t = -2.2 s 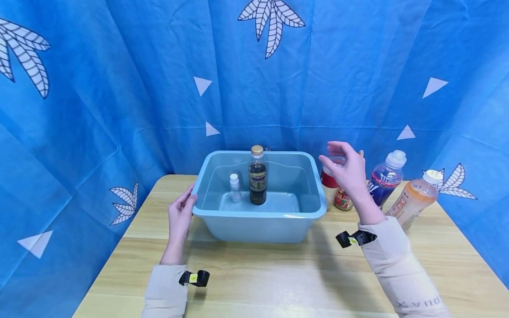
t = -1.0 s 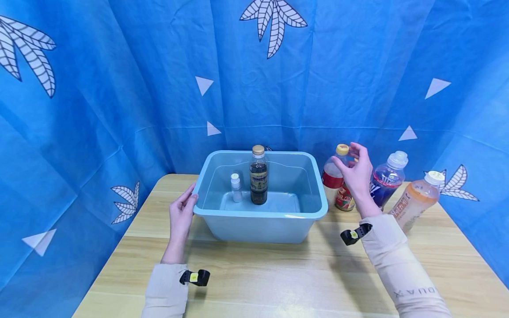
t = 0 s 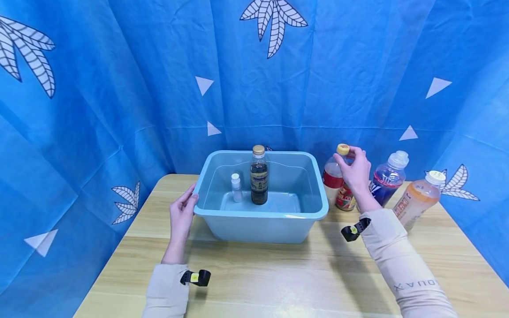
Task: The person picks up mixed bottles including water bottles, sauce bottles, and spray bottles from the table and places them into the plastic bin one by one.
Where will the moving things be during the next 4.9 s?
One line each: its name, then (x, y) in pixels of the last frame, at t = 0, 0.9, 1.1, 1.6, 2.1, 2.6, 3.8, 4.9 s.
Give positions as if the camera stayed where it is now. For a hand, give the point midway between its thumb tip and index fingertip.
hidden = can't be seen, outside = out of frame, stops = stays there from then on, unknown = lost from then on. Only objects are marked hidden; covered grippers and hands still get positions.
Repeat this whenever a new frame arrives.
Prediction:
clear cola bottle with red label and yellow cap: (333, 179) (334, 177) (335, 175) (337, 170) (341, 163) (345, 154) (341, 132) (310, 140)
right hand: (339, 150) (341, 148) (341, 146) (343, 138) (350, 128) (355, 118) (359, 92) (318, 104)

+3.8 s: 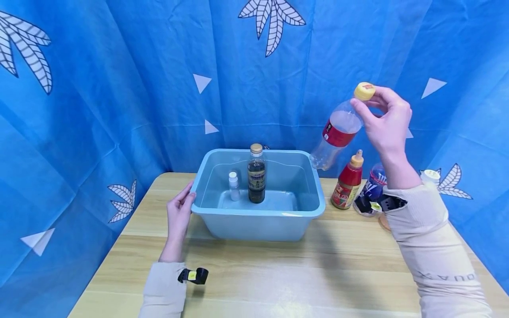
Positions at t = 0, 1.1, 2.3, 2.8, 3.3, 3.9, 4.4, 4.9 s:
clear cola bottle with red label and yellow cap: (339, 132) (308, 139) (298, 167) (294, 173) (292, 174) stops
right hand: (357, 92) (316, 103) (300, 138) (295, 146) (292, 146) (287, 147) stops

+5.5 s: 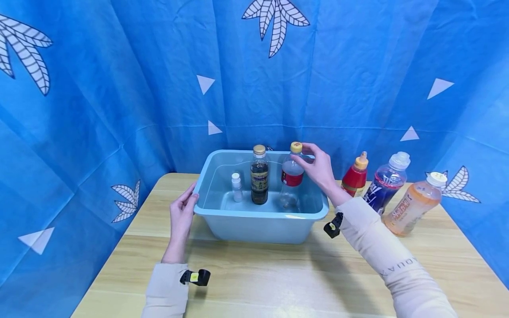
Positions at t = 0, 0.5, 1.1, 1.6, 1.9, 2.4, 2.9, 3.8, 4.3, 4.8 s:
right hand: (294, 150) (304, 153) (319, 164) (337, 177) (348, 184) (369, 192) (390, 196) (426, 197) (441, 190) (441, 184)

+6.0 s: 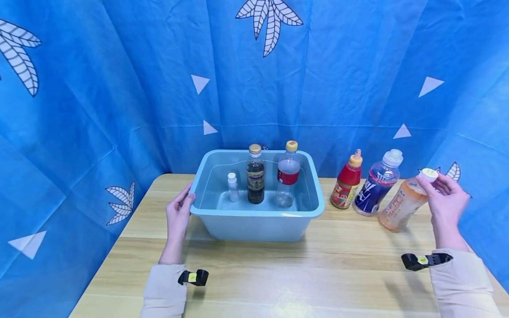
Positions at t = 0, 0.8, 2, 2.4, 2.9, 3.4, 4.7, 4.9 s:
orange drink bottle with white cap: (406, 202) (405, 204) (392, 204) (382, 201) (372, 196) (362, 185) (348, 164) (344, 160)
right hand: (426, 175) (427, 177) (411, 177) (400, 174) (388, 166) (379, 155) (372, 128) (368, 125)

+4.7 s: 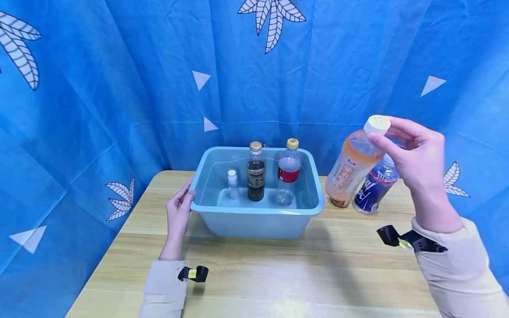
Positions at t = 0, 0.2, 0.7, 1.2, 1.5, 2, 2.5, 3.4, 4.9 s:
orange drink bottle with white cap: (354, 164) (349, 161) (334, 156) (315, 158) (304, 162) (288, 171) (272, 176) (250, 183) (222, 187)
right hand: (375, 127) (371, 124) (356, 118) (332, 122) (318, 128) (296, 136) (275, 144) (245, 153) (212, 162)

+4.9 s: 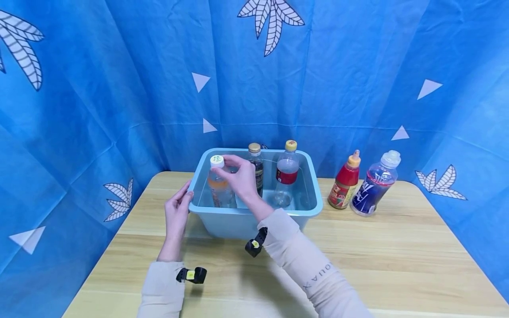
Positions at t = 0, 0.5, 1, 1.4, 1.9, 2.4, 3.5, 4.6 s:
right hand: (212, 162) (211, 165) (209, 169) (208, 171) (208, 172) (207, 175) (217, 176) (253, 181)

